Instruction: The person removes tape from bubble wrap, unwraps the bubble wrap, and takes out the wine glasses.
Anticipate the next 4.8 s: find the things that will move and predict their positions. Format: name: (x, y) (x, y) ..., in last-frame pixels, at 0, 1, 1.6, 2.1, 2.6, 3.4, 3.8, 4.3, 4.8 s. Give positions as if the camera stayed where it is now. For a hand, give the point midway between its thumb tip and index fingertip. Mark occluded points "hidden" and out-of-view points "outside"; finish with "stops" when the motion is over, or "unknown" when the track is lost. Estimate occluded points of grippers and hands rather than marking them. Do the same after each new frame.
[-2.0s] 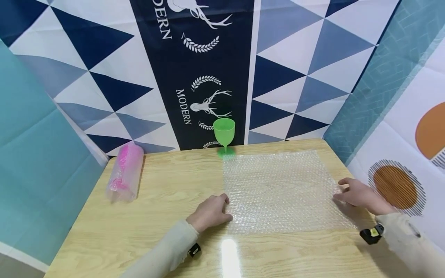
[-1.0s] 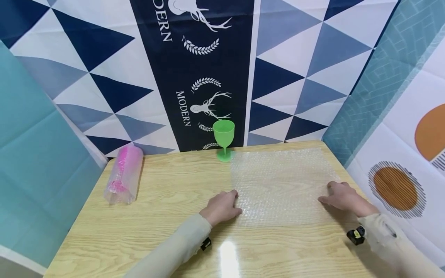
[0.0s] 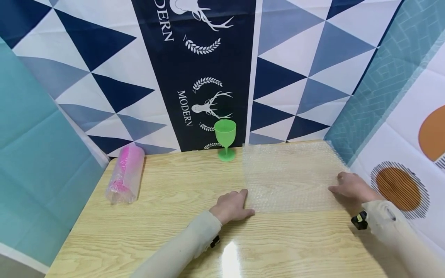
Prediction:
left hand: (257, 204) (261, 206) (263, 202) (259, 197) (245, 190) (209, 188) (184, 183) (156, 175) (143, 171)
right hand: (343, 184) (345, 176) (337, 177) (311, 180) (288, 181) (252, 189) (239, 188) (226, 191) (218, 191)

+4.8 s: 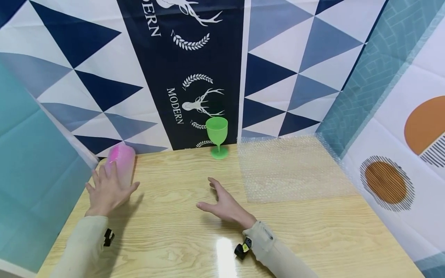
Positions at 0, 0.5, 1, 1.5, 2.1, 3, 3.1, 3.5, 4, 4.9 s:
clear bubble wrap sheet: (118, 170) (118, 171) (119, 171) (124, 175) (128, 184) (145, 199) (148, 199) (154, 200) (170, 207) (190, 217)
pink plastic wine glass: (115, 160) (115, 160) (115, 164) (120, 169) (125, 178) (145, 193) (148, 193) (153, 195) (169, 201) (187, 210)
left hand: (133, 171) (128, 172) (128, 181) (133, 183) (137, 192) (157, 210) (159, 211) (164, 217) (179, 227) (202, 242)
right hand: (210, 190) (203, 193) (205, 192) (206, 197) (213, 202) (219, 202) (218, 201) (215, 197) (213, 194) (218, 192)

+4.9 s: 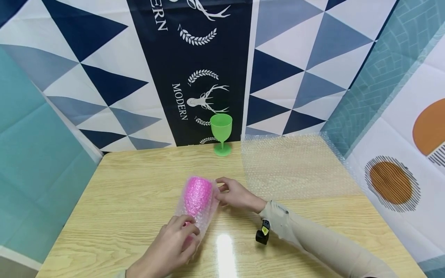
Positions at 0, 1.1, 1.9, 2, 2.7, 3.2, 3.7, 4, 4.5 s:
clear bubble wrap sheet: (195, 213) (205, 223) (205, 223) (205, 223) (203, 223) (202, 223) (203, 223) (205, 222) (206, 222)
left hand: (206, 238) (208, 201) (206, 201) (206, 202) (202, 202) (214, 200) (211, 203) stops
right hand: (222, 189) (225, 189) (227, 191) (227, 191) (225, 191) (222, 190) (226, 193) (230, 194) (221, 181)

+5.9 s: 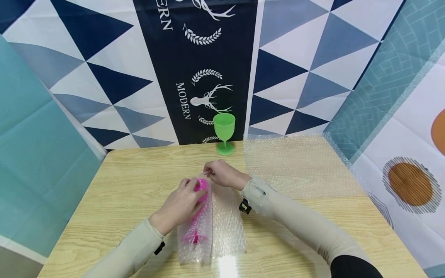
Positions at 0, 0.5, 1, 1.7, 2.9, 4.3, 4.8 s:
pink plastic wine glass: (198, 208) (196, 208) (193, 208) (192, 209) (193, 208) (190, 208) (186, 208)
left hand: (213, 197) (210, 198) (206, 198) (206, 198) (207, 198) (200, 199) (194, 197)
right hand: (214, 174) (228, 174) (232, 174) (227, 171) (211, 184) (216, 178) (217, 177)

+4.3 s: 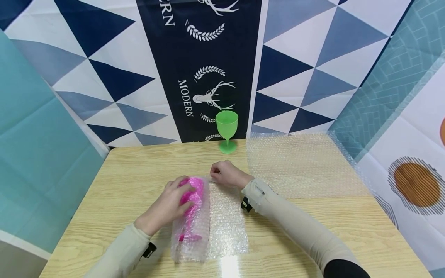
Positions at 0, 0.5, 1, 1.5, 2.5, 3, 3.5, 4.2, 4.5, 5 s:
left hand: (203, 197) (196, 195) (195, 194) (197, 193) (194, 191) (196, 190) (197, 190) (196, 190) stops
right hand: (218, 176) (219, 176) (216, 177) (204, 179) (211, 174) (210, 173) (199, 179) (199, 175) stops

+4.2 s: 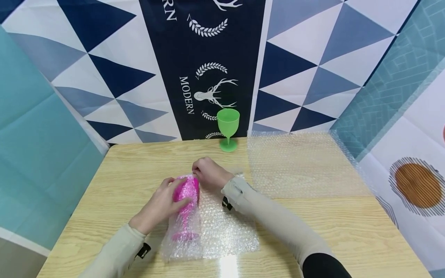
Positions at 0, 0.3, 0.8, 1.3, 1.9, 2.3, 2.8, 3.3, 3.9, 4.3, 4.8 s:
clear bubble wrap sheet: (209, 215) (207, 215) (206, 214) (206, 214) (206, 214) (206, 215) (205, 215) (200, 216) (195, 217) stops
pink plastic wine glass: (186, 205) (185, 205) (184, 206) (184, 206) (183, 206) (180, 207) (176, 206) (172, 207) (169, 210) stops
left hand: (196, 188) (195, 188) (193, 189) (193, 189) (192, 192) (185, 192) (176, 191) (168, 189) (167, 179) (167, 179) (159, 176)
right hand: (200, 173) (201, 171) (200, 171) (195, 180) (196, 175) (199, 172) (210, 189) (216, 200) unknown

